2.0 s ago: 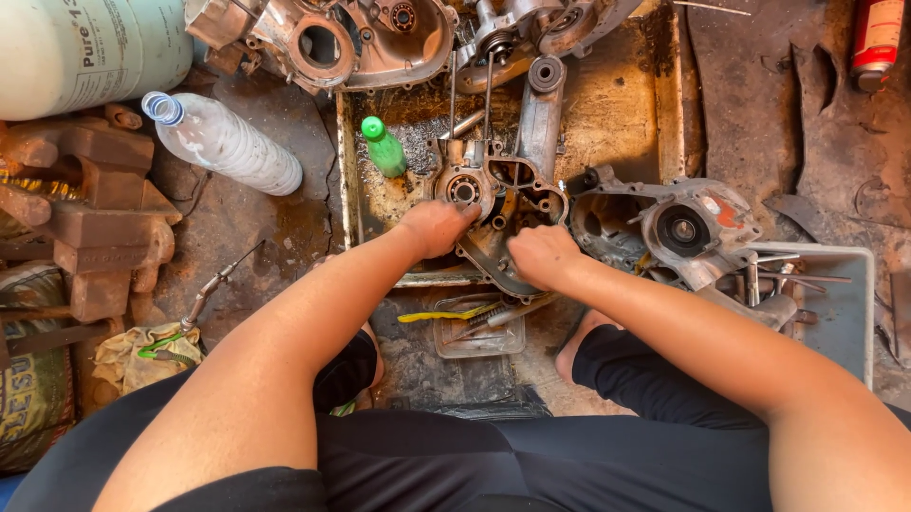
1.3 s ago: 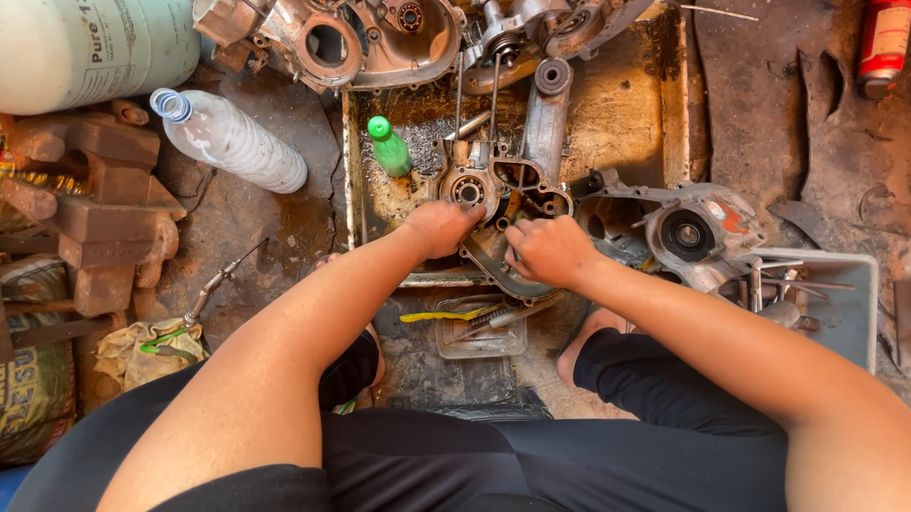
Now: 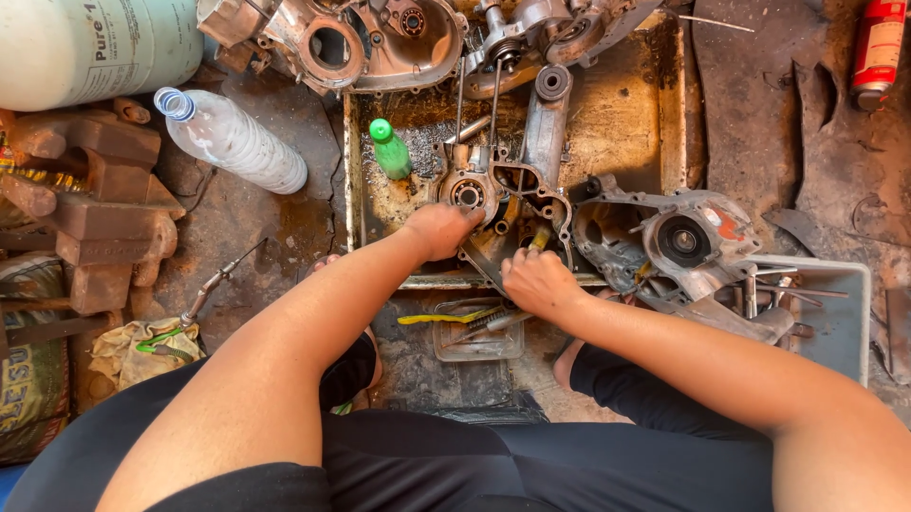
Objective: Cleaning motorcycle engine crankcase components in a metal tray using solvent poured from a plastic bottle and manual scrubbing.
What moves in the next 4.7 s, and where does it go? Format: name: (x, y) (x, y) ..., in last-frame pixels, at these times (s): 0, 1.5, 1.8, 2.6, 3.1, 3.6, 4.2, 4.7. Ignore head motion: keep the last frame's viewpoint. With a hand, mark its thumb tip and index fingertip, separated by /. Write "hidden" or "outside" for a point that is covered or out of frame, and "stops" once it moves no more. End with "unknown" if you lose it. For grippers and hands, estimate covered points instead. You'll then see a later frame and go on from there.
green plastic bottle: (390, 151) (399, 143) (445, 144) (552, 185) (601, 191) (610, 174) (628, 185) (638, 162)
small wooden-handled paintbrush: (537, 243) (554, 180) (650, 100) (599, 82) (557, 93) (502, 155) (499, 148) (492, 149)
left hand: (462, 235)/(480, 214) (417, 123)/(406, 133) (506, 117)/(485, 134) (625, 146)/(617, 142) (613, 137)/(591, 130) (503, 187)/(522, 180) (501, 183)/(517, 177) (499, 189)/(511, 178)
right hand: (515, 273)/(521, 270) (540, 180)/(541, 194) (648, 103)/(641, 101) (540, 248)/(565, 141) (560, 203)/(621, 125) (594, 126)/(637, 71) (641, 94)/(646, 104) (690, 38)/(711, 34)

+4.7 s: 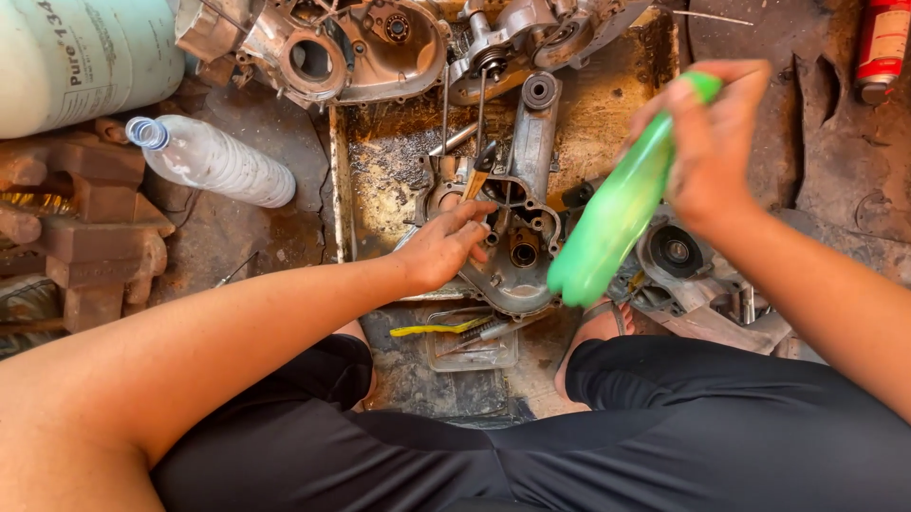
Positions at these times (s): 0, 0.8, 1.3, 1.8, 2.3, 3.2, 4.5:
green plastic bottle: (623, 199) (602, 193) (625, 298) (628, 288) (635, 278) (671, 264) (667, 232)
small wooden-handled paintbrush: (475, 182) (467, 180) (463, 179) (484, 203) (479, 205) (485, 203) (494, 189)
left hand: (483, 225)/(497, 208) (552, 313)/(548, 244) (450, 241)/(457, 207) (459, 255)/(470, 221) (456, 256)/(465, 226) (459, 256)/(465, 224) (458, 235)/(467, 207)
right hand: (674, 78)/(696, 75) (548, 258)/(594, 144) (608, 329)/(587, 299) (617, 315)/(601, 287) (616, 308)/(603, 273) (635, 294)/(636, 265) (612, 222)/(613, 224)

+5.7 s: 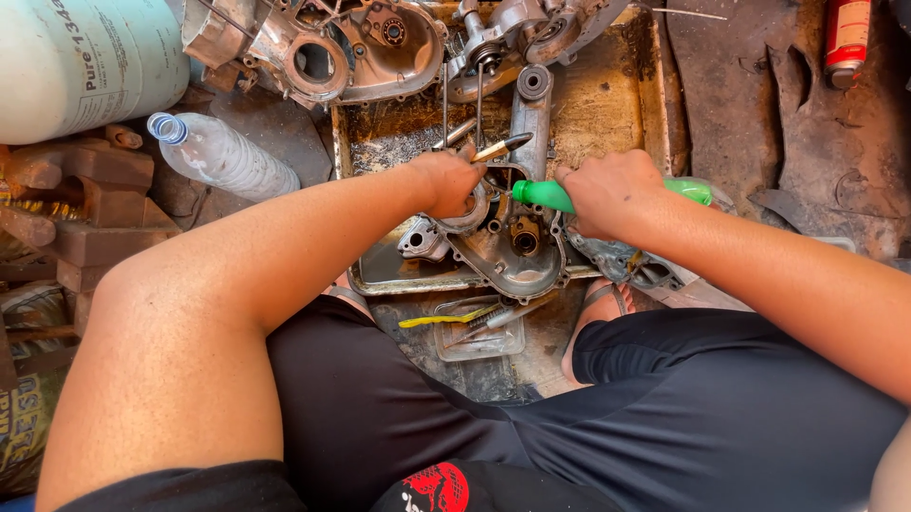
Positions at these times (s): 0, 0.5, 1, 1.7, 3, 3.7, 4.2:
green plastic bottle: (619, 196) (626, 201) (609, 190) (594, 186) (631, 244) (617, 165) (618, 180)
small wooden-handled paintbrush: (492, 151) (485, 156) (462, 155) (444, 146) (506, 157) (563, 152) (519, 169)
left hand: (472, 204)/(476, 175) (460, 204)/(465, 178) (434, 206)/(436, 190) (418, 190)/(420, 175) (485, 218)/(491, 181) (577, 226)/(567, 205) (523, 236)/(528, 203)
right hand: (575, 227)/(578, 186) (586, 230)/(584, 200) (569, 188)/(568, 174) (557, 183)/(557, 174) (623, 274)/(591, 223) (624, 229)/(600, 177) (578, 221)/(592, 179)

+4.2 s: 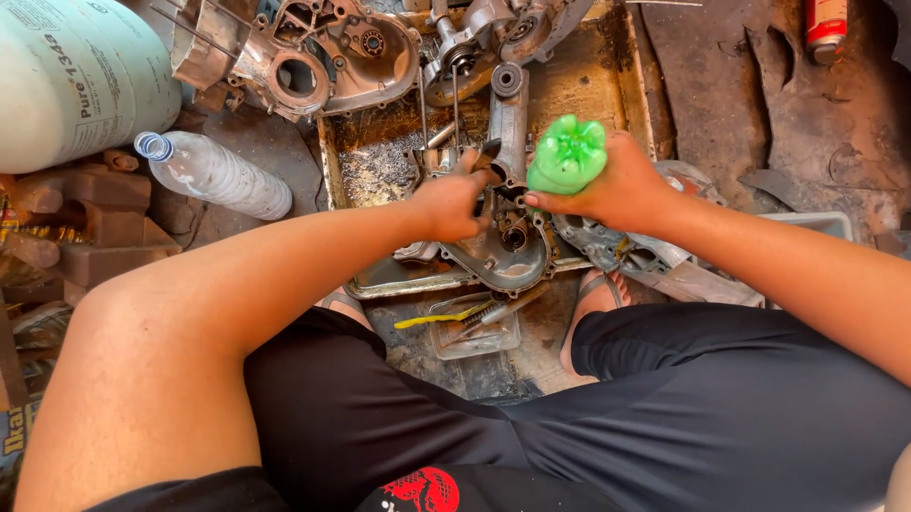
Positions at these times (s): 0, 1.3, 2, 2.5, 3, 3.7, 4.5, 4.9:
green plastic bottle: (565, 161) (574, 132) (576, 38) (534, 32) (544, 25) (554, 23) (544, 47) (540, 57)
small wooden-handled paintbrush: (483, 161) (471, 159) (433, 121) (452, 144) stops
left hand: (491, 225)/(495, 193) (447, 202)/(459, 186) (435, 171)/(439, 160) (432, 178)/(432, 179) (434, 178)/(434, 177) (441, 176)/(445, 169) stops
right hand: (530, 203)/(542, 161) (523, 162)/(542, 119) (507, 93)/(534, 25) (477, 76)/(492, 33) (487, 63)/(496, 38) (489, 72)/(506, 23) (493, 94)/(514, 66) (493, 105)/(513, 86)

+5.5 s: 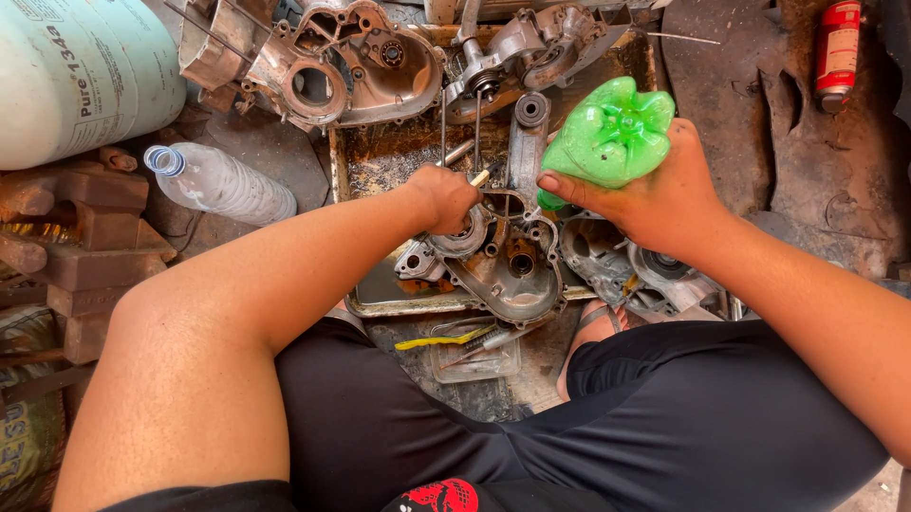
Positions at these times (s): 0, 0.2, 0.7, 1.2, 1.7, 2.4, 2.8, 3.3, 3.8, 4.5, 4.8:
green plastic bottle: (605, 142) (616, 140) (639, 124) (634, 132) (623, 139) (631, 142) (621, 146) stops
right hand: (545, 183)/(561, 163) (547, 190)/(570, 141) (565, 151)/(593, 116) (568, 173)/(581, 137) (562, 192)/(570, 147) (559, 187)/(575, 131) (551, 195)/(572, 144) (551, 188)/(565, 147) (551, 189)/(561, 147) (547, 188)/(565, 138) (548, 182)/(562, 137)

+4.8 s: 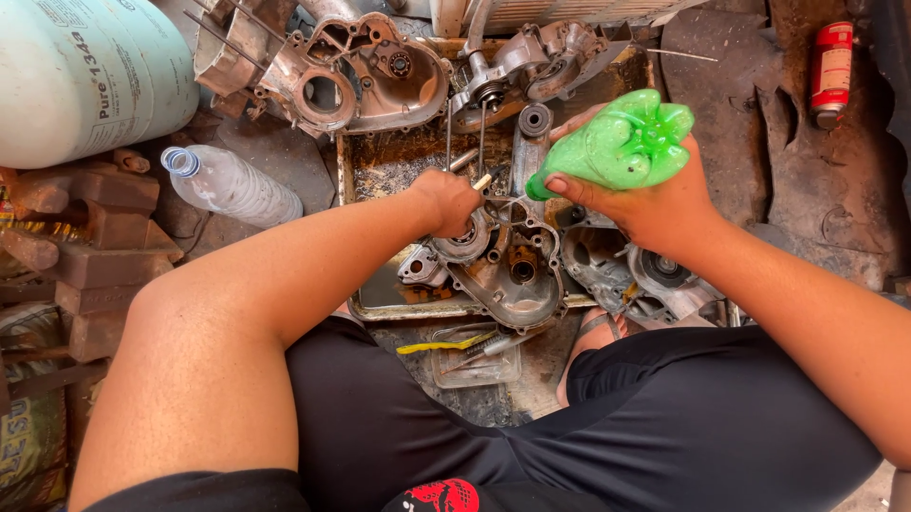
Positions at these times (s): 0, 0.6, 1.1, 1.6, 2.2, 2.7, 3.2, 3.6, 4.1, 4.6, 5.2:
green plastic bottle: (615, 146) (613, 149) (614, 146) (612, 147) (616, 144) (609, 148) (605, 150) (606, 143) (505, 224) (382, 173) (370, 219)
small wooden-handled paintbrush: (481, 183) (481, 183) (481, 182) (481, 183) (481, 182) (482, 182) (482, 181) (488, 187) (509, 75) (404, 73) (383, 159)
left hand: (465, 220)/(457, 215) (465, 220)/(461, 212) (463, 220)/(459, 215) (465, 220)/(461, 212) (466, 221)/(460, 215) (464, 218)/(462, 214) (463, 219)/(458, 214) (498, 220)/(488, 220) (518, 113)/(500, 131) (431, 145)/(401, 125) (362, 217)/(376, 183)
right hand: (551, 184)/(565, 141) (549, 186)/(564, 138) (550, 187)/(573, 135) (548, 183)/(563, 147) (549, 197)/(573, 133) (548, 188)/(563, 149) (548, 187)/(558, 157) (543, 191)/(569, 130) (501, 264)/(477, 273) (534, 234)/(486, 203) (591, 245)/(575, 202)

